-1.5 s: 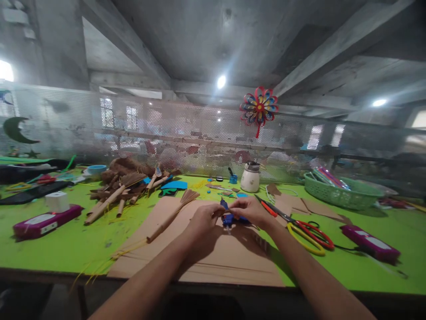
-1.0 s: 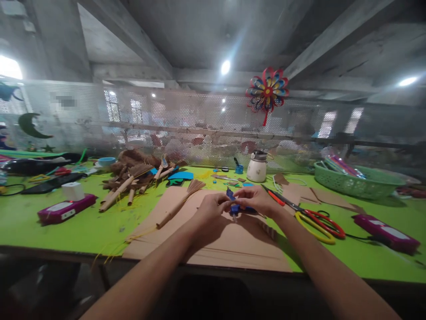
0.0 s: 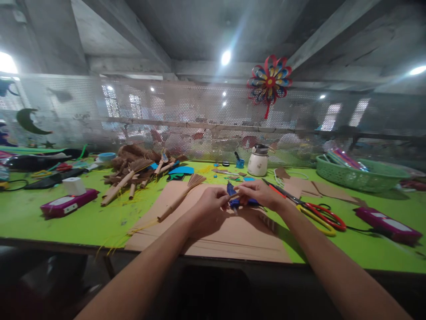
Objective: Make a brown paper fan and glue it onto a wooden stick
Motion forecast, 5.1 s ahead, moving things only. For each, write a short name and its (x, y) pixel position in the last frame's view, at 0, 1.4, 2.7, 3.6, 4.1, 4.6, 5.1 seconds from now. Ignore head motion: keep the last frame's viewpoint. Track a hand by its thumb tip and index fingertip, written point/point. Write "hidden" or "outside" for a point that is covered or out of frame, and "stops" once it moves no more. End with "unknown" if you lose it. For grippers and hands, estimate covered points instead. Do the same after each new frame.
small folded brown paper fan: (234, 197) (235, 192) (235, 191) (239, 186) (234, 177) (240, 183) (243, 179)
left hand: (234, 199)/(232, 207) (238, 196)/(234, 204) (237, 196)/(238, 202) (237, 198)/(233, 203) (232, 190)/(234, 196) (234, 199)/(237, 204) (236, 196)/(239, 199)
right hand: (239, 192)/(235, 194) (238, 192)/(237, 188) (235, 188)/(238, 191) (248, 176)/(251, 179) (244, 178)/(237, 183) (240, 192)/(236, 192) (239, 183)/(239, 186)

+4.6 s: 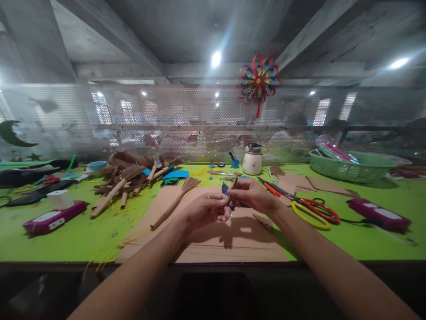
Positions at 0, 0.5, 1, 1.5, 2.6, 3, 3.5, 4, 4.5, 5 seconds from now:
small folded brown paper fan: (233, 185) (235, 180) (230, 182) (229, 184) (217, 195) (223, 185) (224, 184) stops
right hand: (233, 194)/(230, 194) (231, 185)/(233, 188) (228, 191)/(229, 194) (225, 193)/(225, 196) (218, 200)/(213, 200) (226, 188)/(221, 191) (230, 189)/(223, 191) (229, 189)/(229, 193) (237, 176)/(233, 186) (229, 186)/(229, 192)

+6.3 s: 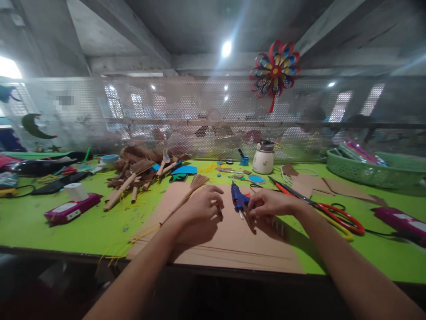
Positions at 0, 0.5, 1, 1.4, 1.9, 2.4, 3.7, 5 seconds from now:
blue hot glue gun: (239, 198) (239, 198) (240, 199) (248, 175) (243, 179) (235, 187) (237, 182) (238, 181)
brown stick with fan tip and yellow string: (182, 200) (184, 199) (193, 186) (201, 175) (208, 179) (207, 182) (210, 176) (209, 177)
small folded brown paper fan: (250, 218) (256, 229) stops
left hand: (217, 207)/(222, 209) (184, 204)/(177, 209) unknown
right hand: (252, 214)/(251, 216) (255, 193)/(248, 191) (251, 203)/(244, 201) (248, 187)/(244, 181) (249, 185)/(242, 192) (240, 193)/(236, 201) (243, 189)/(238, 198) (243, 187)/(242, 201)

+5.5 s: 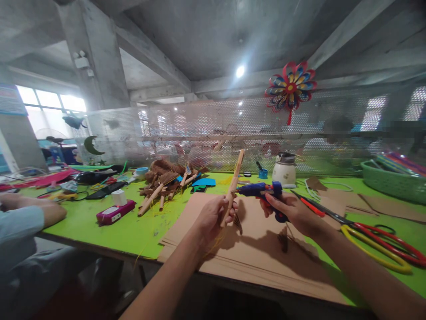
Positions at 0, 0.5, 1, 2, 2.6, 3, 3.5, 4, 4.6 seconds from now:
blue hot glue gun: (262, 190) (262, 191) (262, 192) (263, 192) (263, 193) (278, 181) (265, 207) (258, 214) (258, 214)
brown stick with fan tip and yellow string: (233, 186) (234, 186) (234, 186) (233, 187) (233, 187) (227, 188) (223, 187) (220, 189) (225, 190)
small folded brown paper fan: (238, 224) (238, 224) (238, 224) (238, 224) (238, 224) (238, 224) (238, 224) (235, 223) (234, 207)
left hand: (230, 203)/(235, 203) (231, 203)/(236, 204) (230, 203)/(235, 203) (230, 203)/(235, 200) (230, 203)/(235, 201) (225, 201)/(231, 199) (221, 198)/(227, 194) (220, 198)/(225, 196) (225, 201)/(229, 202)
right hand: (267, 197)/(267, 211) (267, 197)/(266, 212) (266, 199)/(266, 214) (265, 200)/(261, 209) (266, 199)/(260, 208) (274, 190)/(272, 192) (273, 211)/(267, 205) (242, 218)/(247, 223) (242, 201)/(245, 206)

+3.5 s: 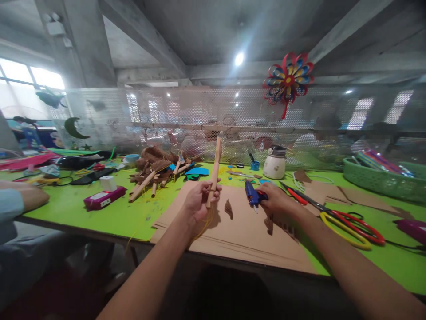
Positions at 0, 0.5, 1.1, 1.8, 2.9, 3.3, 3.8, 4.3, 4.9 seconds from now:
brown stick with fan tip and yellow string: (215, 175) (212, 177) (217, 179) (231, 180) (233, 185) (234, 185) (235, 185) (231, 183) (231, 184)
small folded brown paper fan: (228, 209) (225, 209) (225, 193) (236, 176) (236, 176) (236, 178) (236, 178) (232, 178) hidden
left hand: (213, 186)/(219, 182) (212, 186)/(216, 184) (216, 189)/(221, 190) (228, 197)/(231, 195) (229, 191)/(234, 200) (232, 193)/(233, 200) (232, 194)/(232, 203) (229, 193)/(228, 201) (230, 191)/(230, 201)
right hand: (261, 199)/(255, 194) (232, 206)/(236, 210) (233, 189)/(235, 194) (242, 179)/(240, 176) (240, 181)/(238, 178) (240, 181)/(238, 179) (239, 182)/(237, 180) (233, 188)/(232, 185) (232, 186)/(232, 185)

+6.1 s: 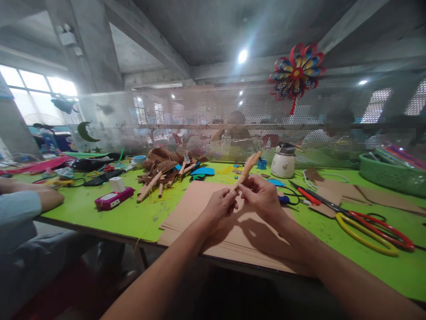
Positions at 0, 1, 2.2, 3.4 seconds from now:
brown stick with fan tip and yellow string: (240, 182) (238, 183) (230, 183) (223, 185)
small folded brown paper fan: hidden hidden (223, 170) (215, 175)
left hand: (238, 191)/(238, 201) (230, 191)/(238, 197) (229, 189)/(233, 189) (226, 189)/(227, 189)
right hand: (240, 185)/(242, 188) (244, 183)/(245, 179) (250, 182)/(249, 188) (242, 193)/(243, 201)

